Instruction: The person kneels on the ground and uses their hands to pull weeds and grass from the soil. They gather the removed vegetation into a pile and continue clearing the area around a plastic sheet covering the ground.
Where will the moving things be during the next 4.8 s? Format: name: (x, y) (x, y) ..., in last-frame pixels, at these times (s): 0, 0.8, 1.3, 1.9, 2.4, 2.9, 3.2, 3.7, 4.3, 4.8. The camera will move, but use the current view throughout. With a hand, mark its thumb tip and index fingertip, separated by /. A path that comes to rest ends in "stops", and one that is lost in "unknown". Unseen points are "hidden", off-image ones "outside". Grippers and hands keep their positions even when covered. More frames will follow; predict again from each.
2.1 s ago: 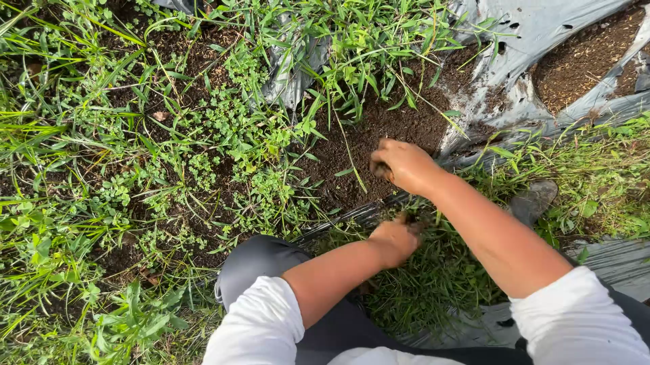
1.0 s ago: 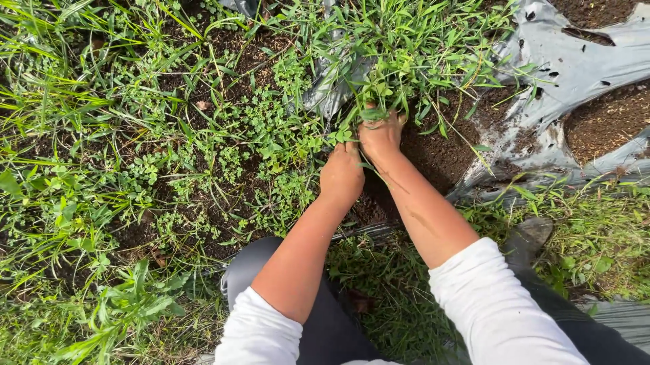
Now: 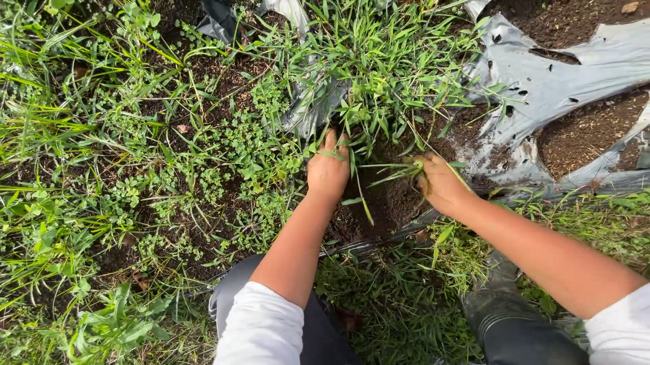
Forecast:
bunch of green grass weeds: (404, 168) (389, 145) (389, 154) (386, 138) (374, 143) (360, 139) (362, 138) (401, 176) (429, 125) (474, 138)
left hand: (340, 157)/(343, 138) (348, 159)/(343, 133) (365, 143)/(351, 117) (361, 183)/(357, 178) (351, 143)/(350, 133) (367, 186)/(360, 168) (353, 163)/(344, 153) (369, 179)/(370, 169) (392, 158)/(394, 137) (428, 119)/(436, 103)
right hand: (425, 157)/(414, 157) (385, 170)/(392, 173) (393, 173)/(389, 178) (394, 129)/(391, 122) (384, 145)/(379, 139) (378, 133)/(372, 128) (382, 134)/(379, 139) (413, 163)/(419, 152) (429, 122)/(433, 120) (489, 141)/(483, 150)

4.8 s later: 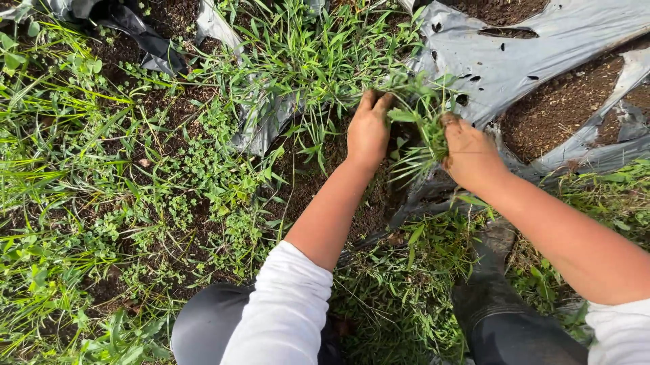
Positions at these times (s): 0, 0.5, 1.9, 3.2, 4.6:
bunch of green grass weeds: (427, 130) (433, 108) (358, 167) hidden hidden
left hand: (385, 115)/(390, 97) (358, 158)/(346, 136) (323, 171)/(326, 155) (362, 214)/(367, 194) (348, 124)/(344, 94)
right hand: (446, 131)/(444, 139) (451, 90)/(446, 94) (360, 152)/(358, 143) (385, 196)/(378, 189) (370, 96)/(386, 72)

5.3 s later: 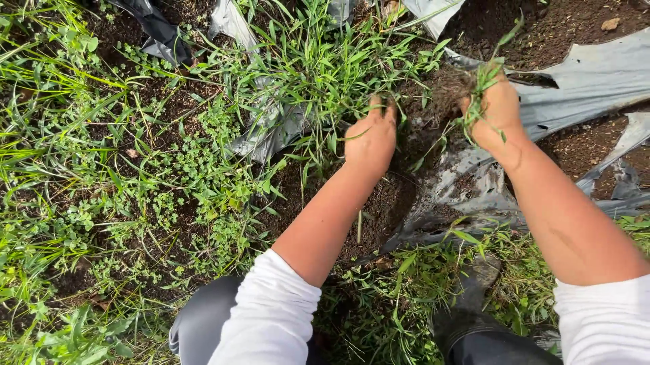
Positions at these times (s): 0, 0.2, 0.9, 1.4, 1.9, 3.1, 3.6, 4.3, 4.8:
clump of green grass with roots: (475, 97) (414, 91) (413, 93) (410, 97) (402, 97) (405, 108) (408, 86) (405, 110) (412, 96)
left hand: (376, 145)/(388, 109) (390, 113)/(399, 102) (375, 75)/(368, 47) (372, 95)/(384, 72) (389, 119)/(385, 89) (375, 104)/(387, 79) (372, 104)/(380, 64) (376, 110)/(388, 73) (372, 111)/(382, 99)
right hand: (488, 73)/(481, 85) (438, 94)/(417, 82) (444, 95)/(427, 74) (439, 93)/(435, 92) (431, 80)/(414, 60) (427, 101)/(421, 85) (427, 94)/(416, 79) (421, 83)/(428, 78) (450, 91)/(428, 73)

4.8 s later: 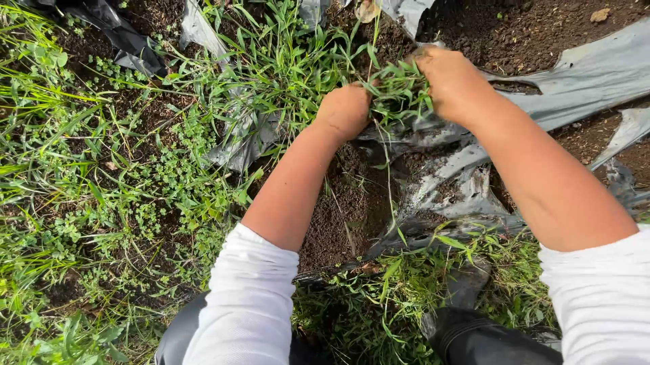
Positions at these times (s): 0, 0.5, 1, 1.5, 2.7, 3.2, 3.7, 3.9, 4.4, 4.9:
clump of green grass with roots: (396, 91) (397, 45) (385, 91) (386, 103) hidden hidden hidden hidden hidden hidden
large bunch of green grass weeds: (289, 69) (289, 69) (289, 69) (289, 69) (289, 69) (289, 69) (289, 69) (289, 69) (289, 69) (311, 69)
left hand: (356, 108)/(367, 95) (365, 72)/(357, 32) (353, 105)/(373, 67) (338, 128)/(357, 64) (337, 263)/(334, 258) (308, 220)/(317, 197) (312, 182)/(312, 159) (310, 152)/(312, 130) (324, 129)/(321, 115) (262, 92)/(278, 66)
right hand: (434, 85)/(410, 67) (437, 44)/(443, 40) (421, 80)/(393, 65) (398, 79)/(387, 72) (353, 248)/(353, 237) (353, 133)/(347, 122) (332, 119)/(335, 84) (340, 127)/(342, 116) (374, 129)/(376, 100) (344, 78)/(344, 61)

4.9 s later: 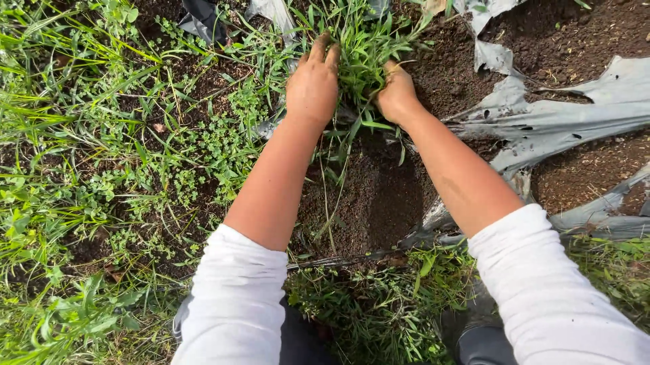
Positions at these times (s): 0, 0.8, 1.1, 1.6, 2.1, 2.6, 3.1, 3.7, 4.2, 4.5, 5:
large bunch of green grass weeds: (361, 59) (371, 63) (377, 50) (390, 66) (366, 90) (361, 70) (365, 94) (352, 83) (365, 119) (390, 128) (365, 93)
left hand: (318, 72)/(336, 49) (329, 74)/(332, 55) (333, 68)/(338, 43) (342, 71)/(349, 40) (365, 61)/(384, 53) (335, 82)/(340, 62) (348, 56)/(342, 68) (339, 72)/(342, 64) (355, 125)/(351, 102) (385, 119)/(370, 119) (351, 88)/(344, 54)
right hand: (385, 73)/(385, 58) (378, 91)/(378, 85) (382, 71)/(377, 84) (409, 83)/(401, 76) (383, 140)/(374, 122) (404, 72)/(375, 29) (397, 75)/(391, 85) (371, 71)/(369, 69) (374, 111)/(380, 122) (408, 122)/(421, 133) (374, 77)/(373, 63)

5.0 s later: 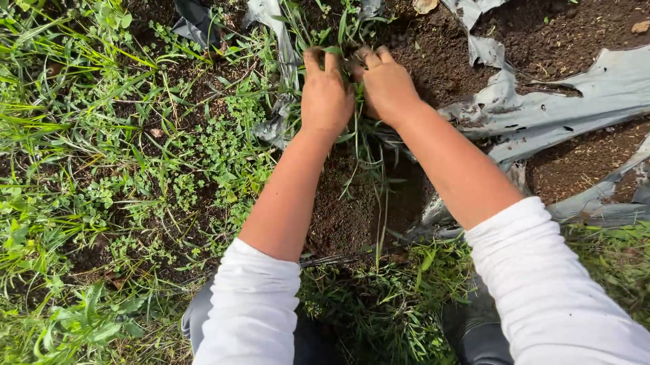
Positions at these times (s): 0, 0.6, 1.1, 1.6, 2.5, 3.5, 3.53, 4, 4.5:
large bunch of green grass weeds: (355, 91) (412, 57) (387, 78) (393, 71) (386, 86) (414, 64) (409, 75) (371, 177) (392, 148)
left hand: (342, 87)/(334, 53) (363, 101)/(374, 58) (373, 102)/(366, 68) (367, 93)/(378, 56) (356, 109)/(365, 71) (360, 100)/(381, 49) (362, 109)/(384, 61) (342, 194)/(356, 177) (404, 172)/(414, 146)
right hand: (364, 75)/(363, 61) (446, 65)/(441, 61) (417, 111)/(431, 109) (427, 75)/(413, 54) (429, 87)/(429, 49) (456, 58)/(462, 54) (449, 66)/(449, 56) (390, 179)/(382, 185) (404, 170)/(403, 146)

